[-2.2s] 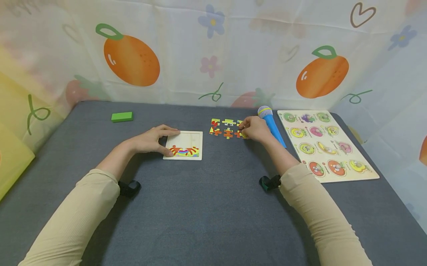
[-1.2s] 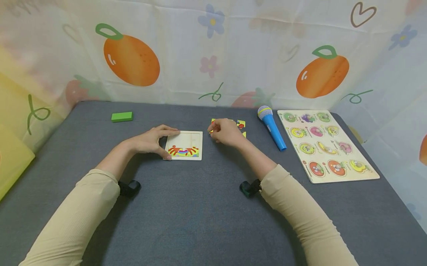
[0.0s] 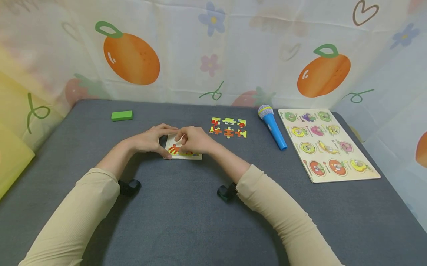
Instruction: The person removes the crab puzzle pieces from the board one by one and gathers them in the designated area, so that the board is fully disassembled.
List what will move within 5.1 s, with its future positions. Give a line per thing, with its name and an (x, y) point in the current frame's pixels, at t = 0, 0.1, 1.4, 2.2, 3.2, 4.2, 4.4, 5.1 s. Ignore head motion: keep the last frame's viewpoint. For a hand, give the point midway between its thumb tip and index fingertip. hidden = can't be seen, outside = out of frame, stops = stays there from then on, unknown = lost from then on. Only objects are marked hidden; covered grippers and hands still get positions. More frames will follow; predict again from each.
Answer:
crab puzzle corner piece with red legs: (173, 150) (173, 150) (173, 150) (172, 149) (173, 148) (187, 142) (192, 140) (209, 139)
right hand: (174, 146) (173, 147) (173, 149) (173, 147) (172, 142) (185, 137) (189, 135) (206, 133)

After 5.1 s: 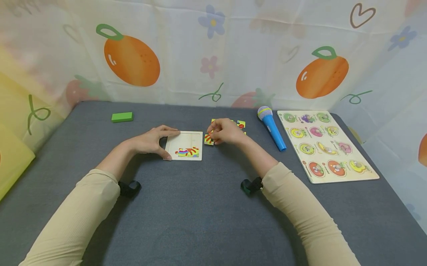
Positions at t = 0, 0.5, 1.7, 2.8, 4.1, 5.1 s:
right hand: (205, 135) (210, 140) (209, 139) (197, 140) (181, 152) (181, 154)

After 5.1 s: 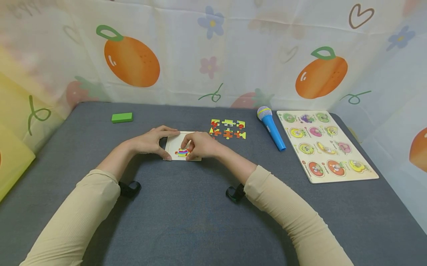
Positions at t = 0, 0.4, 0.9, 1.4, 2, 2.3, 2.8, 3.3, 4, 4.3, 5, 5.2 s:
crab puzzle edge piece with blue and pink stripes: (182, 153) (182, 152) (182, 152) (182, 152) (181, 151) (184, 148) (191, 144) (208, 139) (226, 142) stops
right hand: (181, 154) (181, 153) (181, 153) (182, 150) (181, 148) (183, 144) (191, 140) (207, 136) (223, 138) (225, 140) stops

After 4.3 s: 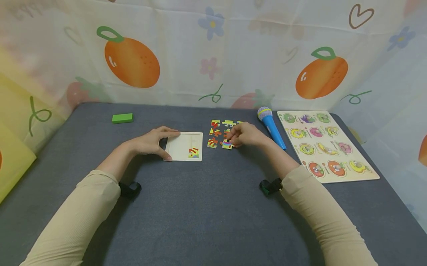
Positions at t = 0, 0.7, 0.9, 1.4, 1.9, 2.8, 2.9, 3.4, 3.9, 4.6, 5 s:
right hand: (226, 141) (226, 143) (225, 143) (224, 142) (215, 141) (193, 150) stops

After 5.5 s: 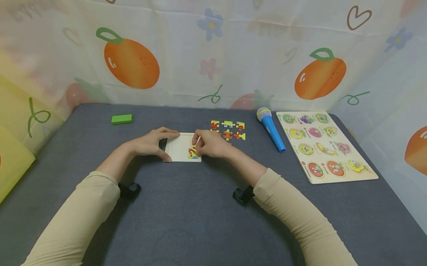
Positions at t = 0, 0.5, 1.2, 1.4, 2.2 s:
crab puzzle corner piece with red legs: (193, 153) (206, 145) (232, 143) (237, 144) (240, 147)
right hand: (191, 149) (202, 139) (229, 137) (233, 139) (237, 143)

